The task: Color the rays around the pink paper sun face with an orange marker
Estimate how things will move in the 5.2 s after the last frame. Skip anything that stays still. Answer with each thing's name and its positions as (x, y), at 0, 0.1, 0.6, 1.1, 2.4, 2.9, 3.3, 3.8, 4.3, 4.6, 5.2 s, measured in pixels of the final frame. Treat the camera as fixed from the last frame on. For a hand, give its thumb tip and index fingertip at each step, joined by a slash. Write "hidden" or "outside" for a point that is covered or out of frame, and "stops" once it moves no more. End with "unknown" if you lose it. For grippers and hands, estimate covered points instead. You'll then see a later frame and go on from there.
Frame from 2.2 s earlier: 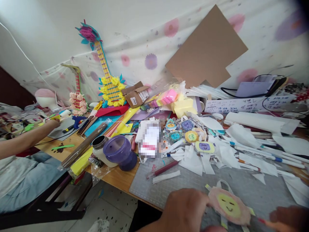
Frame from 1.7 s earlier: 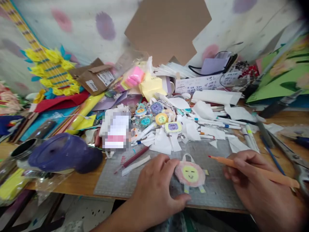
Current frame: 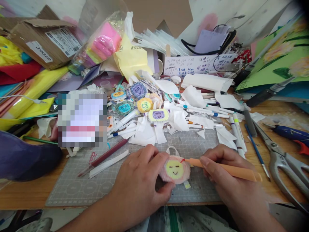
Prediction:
orange marker: (224, 169) (225, 170) (222, 171) (239, 170) (226, 176) (229, 174) (229, 176) (229, 178) (228, 184) (228, 183) (228, 199)
right hand: (201, 157)/(207, 169) (201, 157)/(208, 169) (199, 160)/(206, 172) (215, 157)/(224, 172) (200, 162)/(209, 175) (203, 162)/(212, 177) (204, 164)/(213, 177) (202, 166)/(212, 180) (200, 171)/(211, 185) (200, 170)/(210, 184) (199, 180)/(209, 195)

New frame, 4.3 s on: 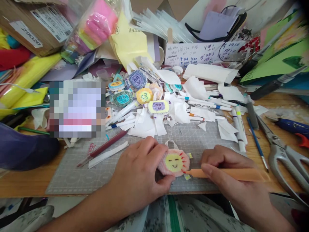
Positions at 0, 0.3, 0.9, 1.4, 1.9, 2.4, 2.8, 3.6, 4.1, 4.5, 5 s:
orange marker: (228, 174) (228, 174) (228, 188) (234, 190) (224, 201) (219, 198) (222, 207) (211, 200) (208, 199) (213, 196) (211, 180)
left hand: (167, 173)/(167, 155) (167, 172)/(166, 155) (167, 173)/(167, 155) (162, 176)/(167, 155) (161, 174)/(166, 156) (165, 174)/(166, 158) (165, 174)/(166, 158) (166, 174)/(165, 163) stops
right hand: (200, 162)/(210, 175) (200, 161)/(209, 174) (198, 171)/(208, 185) (206, 174)/(215, 188) (194, 179)/(200, 192) (192, 179)/(198, 190) (193, 184)/(199, 196) (187, 180)/(189, 188) (186, 180)/(188, 186) (189, 176)/(190, 179) (187, 165)/(190, 174)

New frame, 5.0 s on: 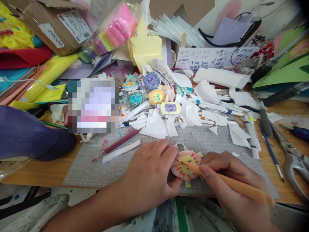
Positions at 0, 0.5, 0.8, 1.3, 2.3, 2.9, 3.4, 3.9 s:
orange marker: (228, 182) (230, 176) (229, 176) (240, 176) (295, 204) outside outside outside
left hand: (176, 174)/(177, 161) (175, 173)/(177, 159) (175, 173)/(177, 159) (176, 174)/(177, 157) (164, 184)/(172, 178) (195, 226)/(193, 217) outside outside
right hand: (201, 166)/(206, 175) (203, 162)/(208, 171) (203, 159)/(207, 171) (213, 157)/(217, 169) (291, 197)/(272, 182) outside unknown

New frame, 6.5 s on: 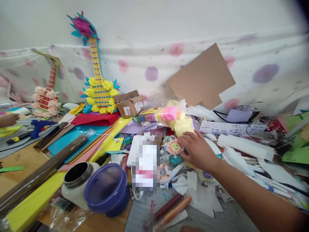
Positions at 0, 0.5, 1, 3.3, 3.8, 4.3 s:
large white paper piece: hidden hidden hidden (259, 198) (260, 193) (252, 191)
right hand: (183, 152)/(177, 144) (260, 189)/(255, 181) outside unknown

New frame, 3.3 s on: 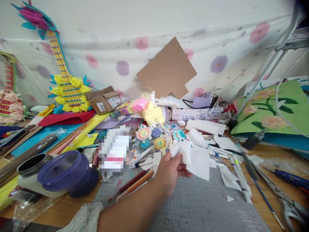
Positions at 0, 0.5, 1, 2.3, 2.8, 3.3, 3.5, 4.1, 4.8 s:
large white paper piece: (192, 159) (194, 155) (193, 154) (197, 138) (190, 157) (201, 155) (201, 156) (201, 154) (215, 149)
left hand: (186, 151)/(185, 152) (189, 157)/(189, 154) (186, 155)/(187, 154) (183, 151)/(183, 147) (186, 152)/(184, 157) (194, 172)/(204, 170) (196, 173)/(204, 162) (174, 142)/(170, 143) (135, 212)/outside

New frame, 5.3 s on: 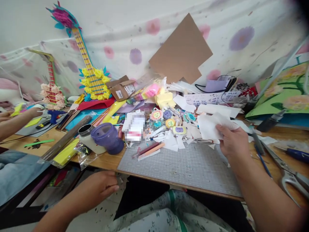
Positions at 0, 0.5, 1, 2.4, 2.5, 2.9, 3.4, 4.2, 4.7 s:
large white paper piece: (213, 127) (213, 146) (213, 170) stops
bunch of white paper scraps: hidden hidden (173, 142) (174, 121) (176, 120) (179, 130) (176, 133) (149, 145) (154, 154)
small white paper strip: hidden hidden hidden (210, 113) (206, 115) (181, 134) hidden hidden hidden
left hand: (120, 184)/(111, 195) (139, 173)/(141, 177) (169, 140)/(169, 133) (173, 122)/(172, 127) (176, 122)/(174, 126) (178, 121)/(176, 127) (182, 129)/(178, 129) (157, 139)/(156, 144) (167, 160)/(158, 158)

